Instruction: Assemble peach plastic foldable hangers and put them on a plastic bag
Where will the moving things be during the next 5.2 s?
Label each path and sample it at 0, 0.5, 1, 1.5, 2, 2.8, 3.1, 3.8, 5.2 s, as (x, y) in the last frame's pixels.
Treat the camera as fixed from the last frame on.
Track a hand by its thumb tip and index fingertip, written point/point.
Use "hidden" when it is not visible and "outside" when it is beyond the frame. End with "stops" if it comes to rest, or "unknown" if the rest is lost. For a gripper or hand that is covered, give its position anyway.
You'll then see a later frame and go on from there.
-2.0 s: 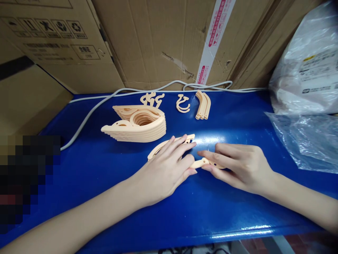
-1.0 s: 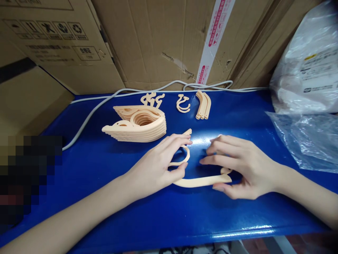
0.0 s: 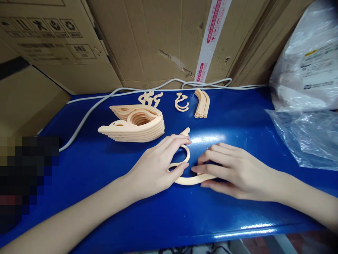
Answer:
peach folding hanger: (186, 159) (188, 160) (189, 160) (199, 171) (195, 165) (193, 148) (138, 111) (131, 113) (131, 113)
left hand: (184, 161)/(192, 145) (186, 165)/(196, 151) (171, 157)/(194, 152) (177, 169)/(195, 154) (185, 179)/(194, 148) (179, 160)/(186, 129) (126, 133)/(128, 83) (120, 124)/(126, 94) (120, 97)/(117, 82)
right hand: (203, 181)/(196, 173) (200, 171)/(195, 161) (207, 158)/(203, 147) (204, 169)/(201, 154) (209, 151)/(207, 147) (236, 123)/(215, 152) (206, 161)/(194, 145) (203, 163)/(192, 146) (203, 164)/(191, 147)

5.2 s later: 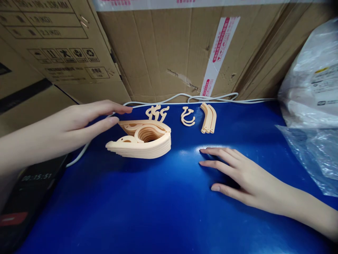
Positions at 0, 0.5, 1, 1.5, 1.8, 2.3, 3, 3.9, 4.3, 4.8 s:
left hand: (133, 124)/(129, 103) (131, 125)/(131, 120) (118, 123)/(121, 111) unknown
right hand: (213, 187)/(200, 166) (213, 186)/(200, 166) (213, 187)/(200, 166) (213, 186)/(201, 166) (213, 186)/(200, 166) (214, 188)/(201, 167) (214, 187)/(200, 166) (215, 178)/(204, 163) (204, 116)/(218, 106) (207, 115)/(214, 105)

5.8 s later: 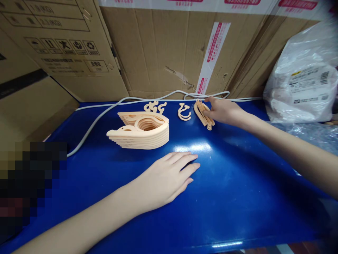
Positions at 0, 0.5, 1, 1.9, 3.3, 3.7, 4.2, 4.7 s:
peach curved hanger arm: hidden (209, 118) (201, 141) (207, 179) stops
peach curved hanger arm: hidden (211, 118) (202, 138) (204, 164) (205, 165) (205, 165) (203, 165) (207, 170)
left hand: (192, 179)/(200, 167) (192, 179)/(199, 166) (188, 170)/(202, 155) (186, 169)/(190, 166) (184, 169)/(188, 170) (185, 169)/(187, 170) (185, 168)/(186, 169) (188, 167)/(189, 170)
right hand: (203, 112)/(206, 106) (198, 113)/(207, 117) (208, 145)/(214, 143) (197, 114)/(203, 116) (200, 111)/(214, 114) (199, 112)/(206, 107) (199, 111)/(208, 109) (191, 123)/(189, 123)

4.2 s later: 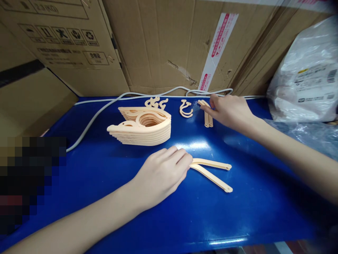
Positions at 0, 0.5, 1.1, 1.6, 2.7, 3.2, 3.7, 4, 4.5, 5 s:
peach curved hanger arm: (209, 175) (210, 177) (209, 175) (208, 177) (177, 166) (161, 159) (168, 160) (170, 159) (173, 160) (173, 158)
peach curved hanger arm: (206, 162) (210, 168) stops
peach hanger hook: (184, 110) (187, 114) (197, 137) (198, 148) (204, 132) (204, 132) (206, 132) (205, 133) (205, 134) (204, 138)
left hand: (187, 165)/(188, 166) (190, 165)/(191, 167) (187, 162)/(191, 164) (192, 173)/(188, 173) (191, 150)/(189, 165) (180, 163)/(176, 163) (185, 162)/(187, 163) (189, 162)/(190, 158) (192, 163)/(190, 161) (194, 164)/(197, 156)
right hand: (202, 108)/(211, 106) (193, 120)/(191, 120) (203, 141)/(201, 140) (203, 141)/(204, 143) (205, 138)/(205, 138) (204, 139)/(205, 136) (205, 139)/(204, 126) (204, 139)/(203, 127) (203, 142)/(201, 128) (203, 146)/(200, 131)

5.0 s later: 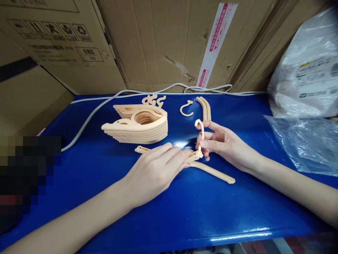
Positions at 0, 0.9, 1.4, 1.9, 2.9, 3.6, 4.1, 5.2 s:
peach curved hanger arm: (169, 156) (165, 158) (164, 158) (162, 159) (163, 167) (166, 177) stops
peach curved hanger arm: (208, 169) (208, 169) (208, 169) (208, 169) (211, 161) (211, 161) (213, 162) (217, 163)
peach hanger hook: (201, 135) (203, 133) (202, 134) (202, 135) (190, 139) (193, 144) stops
left hand: (189, 163)/(193, 154) (187, 162)/(190, 152) (187, 162)/(189, 152) (184, 162)/(188, 151) (190, 158)/(189, 161) (192, 162)/(195, 162) (191, 163)/(191, 167) (189, 163)/(192, 164)
right hand: (199, 144)/(197, 129) (201, 143)/(194, 117) (201, 140)/(192, 115) (200, 142)/(193, 116) (201, 162)/(197, 164) (198, 167)/(199, 164) (196, 168)/(199, 167) (196, 170)/(198, 169)

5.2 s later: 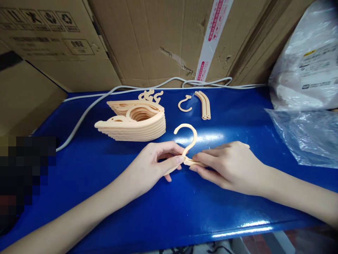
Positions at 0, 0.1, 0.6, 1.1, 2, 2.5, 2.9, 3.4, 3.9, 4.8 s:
peach curved hanger arm: (164, 173) (164, 173) (156, 168) (154, 166) (191, 170) (194, 161) (194, 159) (194, 159) stops
peach curved hanger arm: (217, 159) (217, 160) (210, 154) (206, 140) (205, 130) (203, 129) (200, 129) (199, 129) (205, 126) (201, 130)
peach hanger hook: (190, 140) (191, 140) (192, 142) (196, 144) (203, 140) (203, 137) (200, 137) (200, 136) (204, 134) (201, 138)
small peach hanger clip: (157, 97) (157, 97) (157, 97) (157, 97) (157, 97) (157, 97) (157, 97) (157, 97) (157, 97) (179, 103)
small peach hanger clip: hidden hidden hidden hidden (150, 95) (150, 95) (150, 95) (150, 95) (150, 97) (171, 107)
left hand: (187, 160)/(191, 161) (187, 161)/(192, 162) (186, 159)/(189, 163) (187, 166)/(190, 160) (189, 173)/(189, 167) (183, 162)/(183, 161) (181, 161)/(185, 158) (174, 136)/(176, 133) (156, 88)/(136, 90) (177, 103)/(170, 105)
right hand: (195, 167)/(198, 166) (195, 167)/(199, 166) (194, 163)/(210, 158) (194, 166)/(199, 132) (208, 141)/(207, 145) (210, 134)/(211, 134) (205, 131)/(209, 133) (196, 162)/(194, 162) (196, 165)/(195, 165) (195, 163)/(191, 162)

